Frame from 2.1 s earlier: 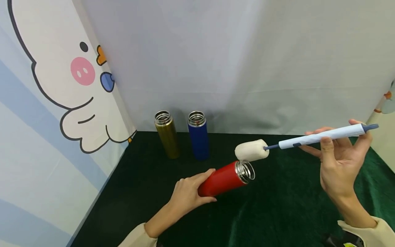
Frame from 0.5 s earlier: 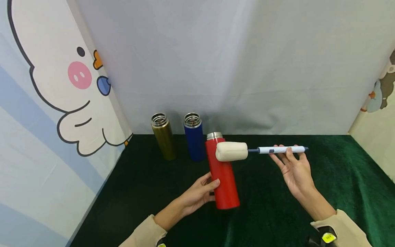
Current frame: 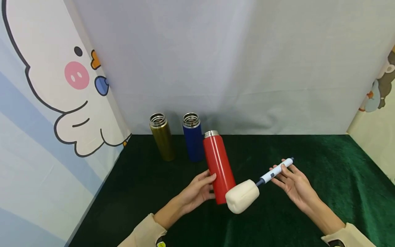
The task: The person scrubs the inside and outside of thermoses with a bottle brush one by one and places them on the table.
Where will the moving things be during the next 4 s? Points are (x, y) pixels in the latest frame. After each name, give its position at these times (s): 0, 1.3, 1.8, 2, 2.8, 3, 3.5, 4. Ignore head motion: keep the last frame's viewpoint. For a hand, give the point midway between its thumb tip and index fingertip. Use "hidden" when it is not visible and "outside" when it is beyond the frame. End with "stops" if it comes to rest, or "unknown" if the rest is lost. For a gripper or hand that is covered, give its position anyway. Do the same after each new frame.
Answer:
red thermos: (219, 168) (226, 182) (217, 169) (222, 173) (227, 183) (224, 176) (223, 175) (231, 185)
sponge bottle brush with light blue handle: (262, 180) (253, 149) (261, 174) (258, 167) (259, 157) (261, 170) (263, 179) (257, 149)
left hand: (214, 168) (220, 177) (214, 167) (217, 169) (222, 175) (219, 171) (218, 169) (222, 175)
right hand: (274, 158) (266, 147) (272, 156) (270, 153) (272, 154) (275, 160) (270, 159) (270, 148)

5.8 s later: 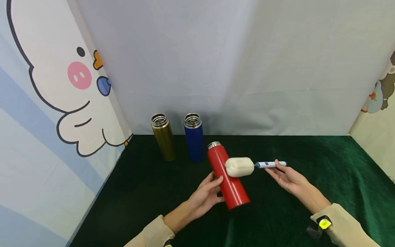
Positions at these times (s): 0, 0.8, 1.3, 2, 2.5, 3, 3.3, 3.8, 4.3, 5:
red thermos: (226, 177) (233, 182) (230, 183) (230, 181) (230, 181) (228, 172) (231, 173) (228, 173) (225, 168) (229, 176)
sponge bottle brush with light blue handle: (257, 165) (259, 157) (259, 159) (263, 170) (258, 157) (269, 180) (262, 163) (257, 155) (268, 177) (266, 174)

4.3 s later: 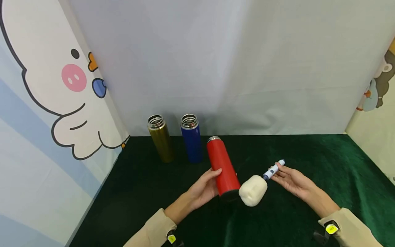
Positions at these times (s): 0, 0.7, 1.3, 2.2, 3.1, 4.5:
red thermos: (223, 168) (227, 177) (228, 173) (223, 170) (220, 169) (220, 160)
left hand: (218, 164) (222, 171) (221, 168) (220, 166) (216, 163) (217, 158)

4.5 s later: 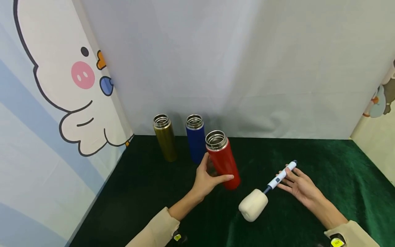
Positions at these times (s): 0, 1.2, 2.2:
red thermos: (224, 161) (230, 140) (230, 140)
sponge bottle brush with light blue handle: (269, 188) (280, 188) (281, 182)
left hand: (221, 159) (226, 140) (214, 159)
right hand: (277, 163) (287, 165) (279, 155)

